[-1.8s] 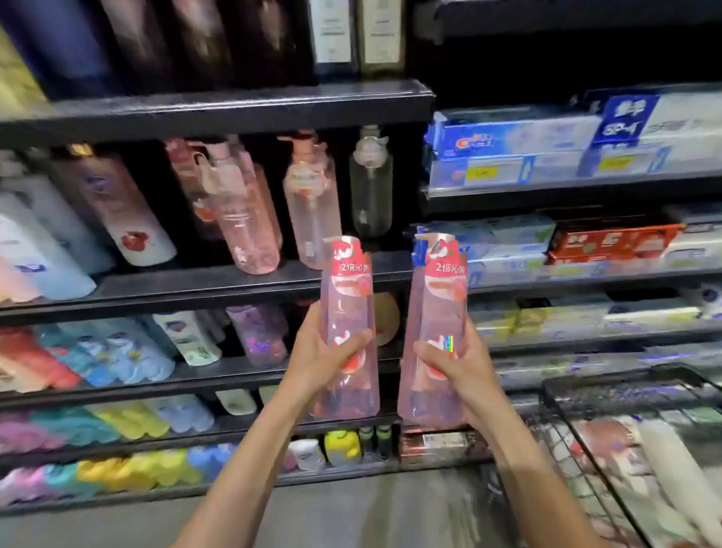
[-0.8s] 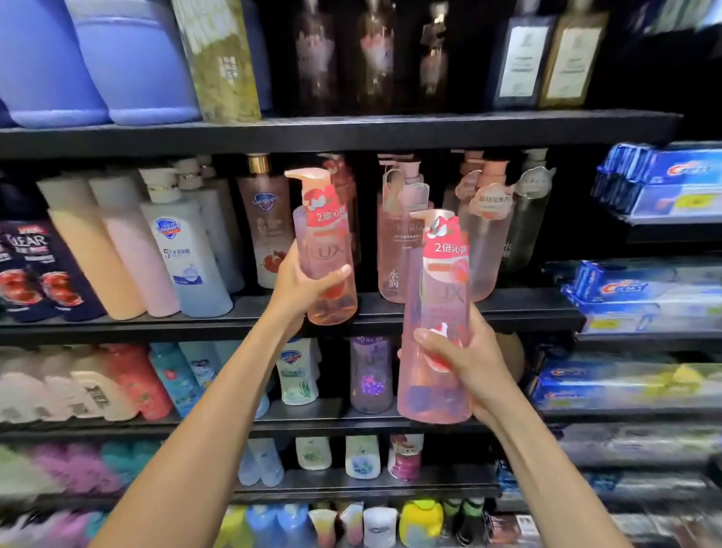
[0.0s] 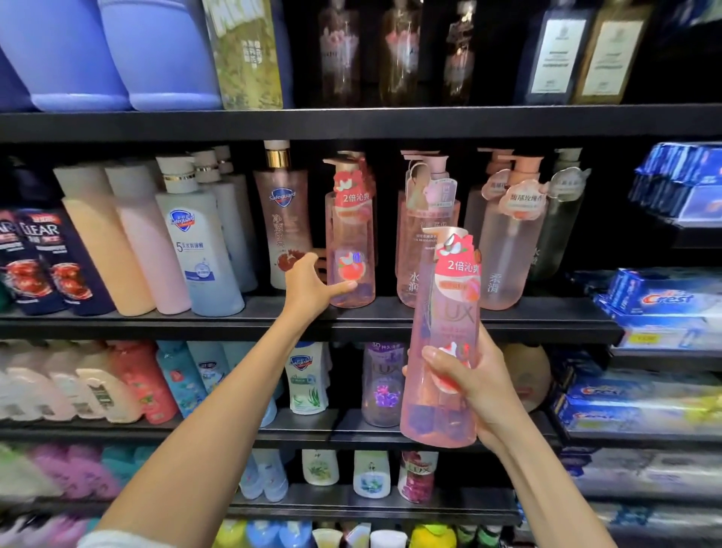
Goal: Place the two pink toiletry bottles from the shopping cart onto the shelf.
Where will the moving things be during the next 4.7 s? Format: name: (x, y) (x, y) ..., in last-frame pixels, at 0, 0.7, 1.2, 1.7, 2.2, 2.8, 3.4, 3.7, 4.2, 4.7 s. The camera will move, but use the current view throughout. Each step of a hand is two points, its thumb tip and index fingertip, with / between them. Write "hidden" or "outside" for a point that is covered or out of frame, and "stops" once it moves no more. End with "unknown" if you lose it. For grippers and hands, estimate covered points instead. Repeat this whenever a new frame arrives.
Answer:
pink LUX pump bottle: (444, 342) (443, 344) (453, 336) (407, 257) (350, 241) (353, 245) (355, 239) stops
left hand: (355, 283)/(326, 267) (356, 271)/(330, 266) (338, 285)/(330, 262) (319, 331)/(318, 318) (317, 329)/(319, 314) (313, 329)/(315, 315) (312, 330)/(315, 316) (311, 330)/(314, 316) (313, 329)/(315, 316) (377, 379)/(380, 365)
right hand: (423, 356)/(431, 313) (421, 357)/(431, 318) (435, 344)/(443, 307) (378, 278)/(403, 236) (329, 268)/(355, 237) (336, 269)/(373, 241) (341, 261)/(371, 257) (344, 261)/(370, 259) (346, 263)/(368, 258) (423, 416)/(429, 385)

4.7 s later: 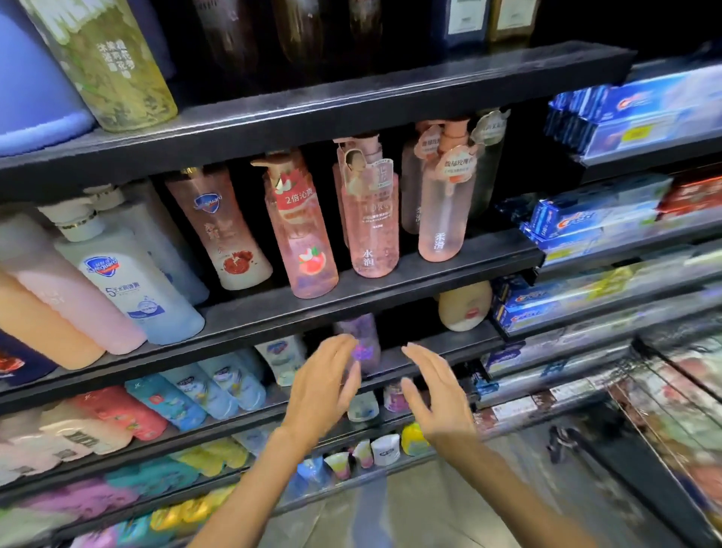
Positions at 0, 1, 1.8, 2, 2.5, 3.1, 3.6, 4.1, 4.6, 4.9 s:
pink LUX pump bottle: hidden outside outside outside outside outside outside outside outside (606, 280)
left hand: (357, 360)/(355, 345) outside outside outside outside outside outside outside outside (626, 288)/(579, 258)
right hand: (402, 379)/(401, 349) outside outside outside outside outside outside outside outside (692, 314)/(678, 254)

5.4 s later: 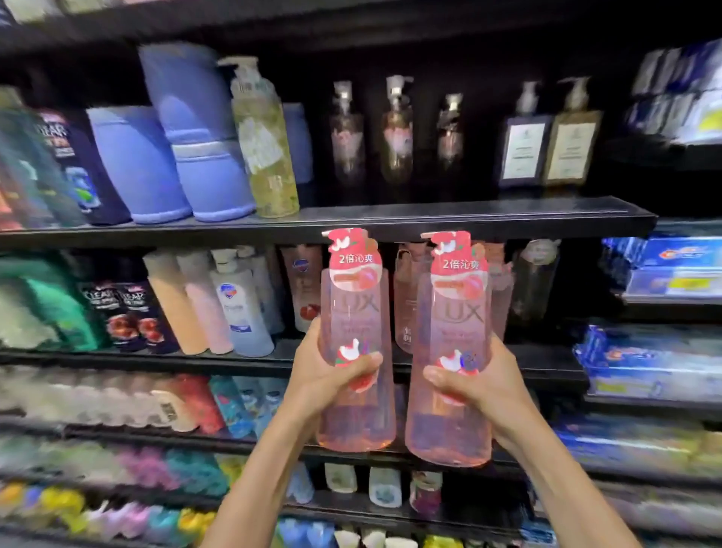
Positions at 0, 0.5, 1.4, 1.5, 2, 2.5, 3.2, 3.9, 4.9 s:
pink LUX pump bottle: (355, 345) (348, 395) (377, 501) (371, 512) (373, 522) (388, 520) (391, 523) (433, 449) (439, 415)
pink LUX pump bottle: (452, 353) (491, 401) (466, 469) (467, 449) (448, 408) (437, 378) (433, 373) hidden hidden
left hand: (383, 364)/(356, 321) (370, 413)/(344, 373) (391, 519)/(378, 475) (385, 528)/(373, 488) (386, 533)/(375, 497) (402, 536)/(388, 491) (404, 539)/(390, 498) (451, 467)/(431, 439) (455, 429)/(416, 401)
right hand: (427, 384)/(442, 331) (473, 440)/(480, 390) (443, 493)/(464, 453) (441, 471)/(466, 441) (429, 427)/(448, 401) (421, 399)/(442, 374) (417, 395)/(440, 370) (480, 464)/(485, 456) (478, 464)/(481, 461)

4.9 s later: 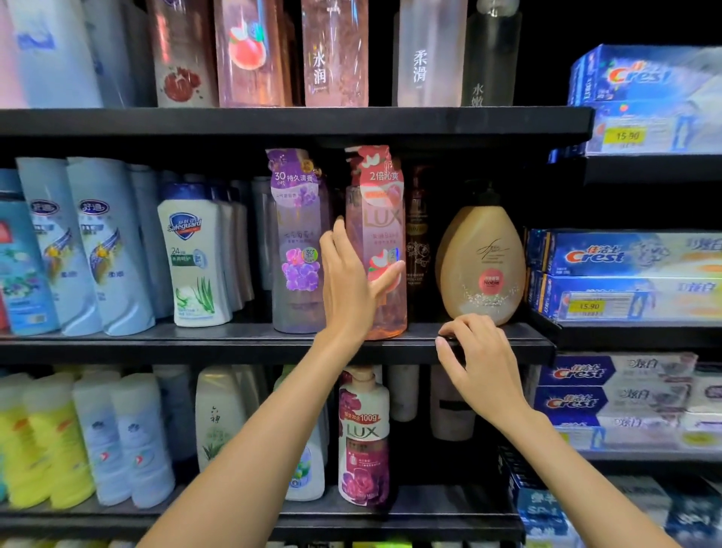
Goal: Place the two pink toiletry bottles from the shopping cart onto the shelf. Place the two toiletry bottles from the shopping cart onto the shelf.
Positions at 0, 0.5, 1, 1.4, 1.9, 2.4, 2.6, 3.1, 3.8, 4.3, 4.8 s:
left hand: (401, 261)/(339, 222) (381, 295)/(338, 253) (379, 304)/(338, 263) (378, 305)/(338, 263) (376, 305)/(335, 261) (363, 305)/(345, 287) (352, 324)/(347, 314) unknown
right hand: (442, 341)/(445, 339) (420, 346)/(423, 342) (419, 346)/(419, 339) (419, 347)/(419, 339) (417, 346)/(423, 336) (433, 336)/(433, 333) (458, 345)/(449, 341) unknown

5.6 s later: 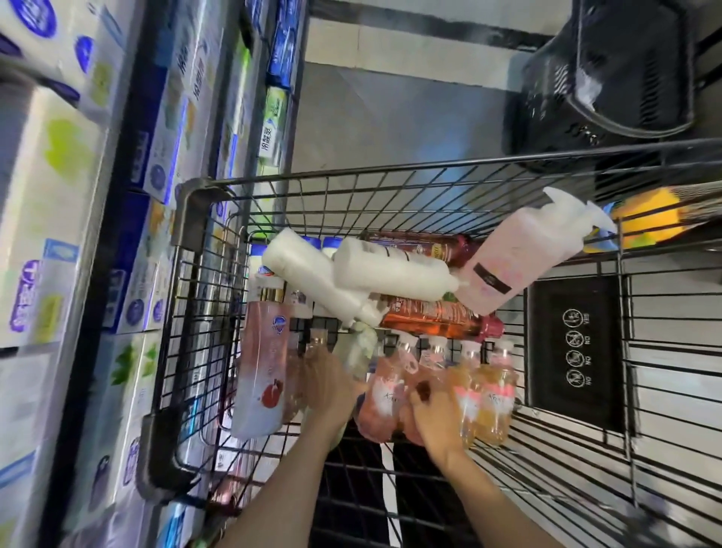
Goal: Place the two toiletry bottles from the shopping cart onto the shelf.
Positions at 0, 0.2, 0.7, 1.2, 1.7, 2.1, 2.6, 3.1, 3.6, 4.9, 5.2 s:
pale green pump bottle: (352, 359) (331, 387) (191, 400) (126, 402) (142, 410) (180, 406) outside hidden hidden hidden hidden
pink-and-white Safeguard pump bottle: (262, 364) (262, 364) (262, 364) (259, 355) (271, 363) (310, 378) (358, 449) hidden hidden hidden hidden
left hand: (365, 374)/(342, 350) (350, 376)/(308, 356) (211, 381)/(221, 380) (145, 370)/(160, 365) (146, 384)/(163, 377) (189, 390)/(204, 370) outside/(191, 481) unknown
right hand: (411, 390)/(409, 388) (386, 367)/(385, 370) (280, 374)/(286, 372) (228, 368)/(258, 359) (244, 372)/(259, 372) (282, 381)/(292, 366) outside/(319, 374) unknown

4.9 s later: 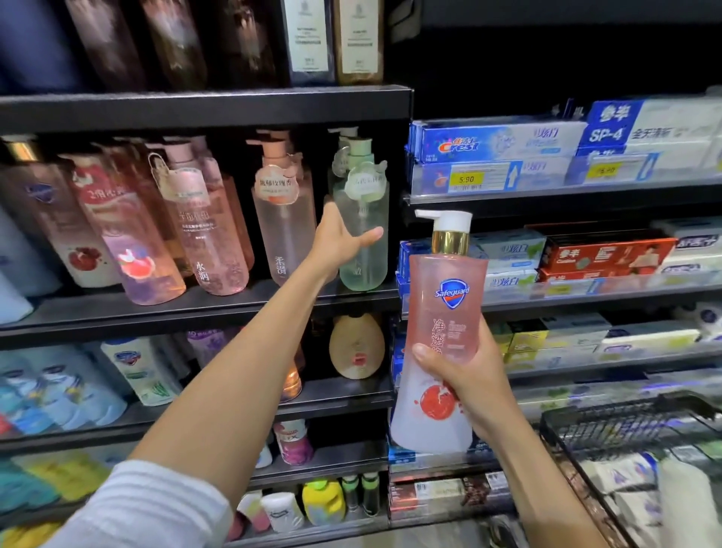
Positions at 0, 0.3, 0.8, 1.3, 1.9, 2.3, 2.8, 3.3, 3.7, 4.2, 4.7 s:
pink-and-white Safeguard pump bottle: (441, 342) (443, 342) (435, 342) (436, 341) (436, 343) (425, 341) (370, 330) (145, 348) outside outside (7, 241)
left hand: (381, 227)/(344, 219) (379, 237)/(332, 208) (366, 231)/(336, 229) (366, 238)/(335, 227) (366, 238)/(338, 230) (327, 270)/(321, 242) (157, 389)/(160, 361) outside (2, 362)/(18, 329) (17, 340)/(34, 315) (34, 333)/(45, 315)
right hand: (413, 354)/(432, 314) (418, 351)/(436, 313) (410, 351)/(428, 312) (413, 350)/(431, 312) (410, 353)/(430, 314) (399, 353)/(419, 312) (347, 356)/(363, 311) (97, 388)/(151, 317) outside outside outside/(13, 222)

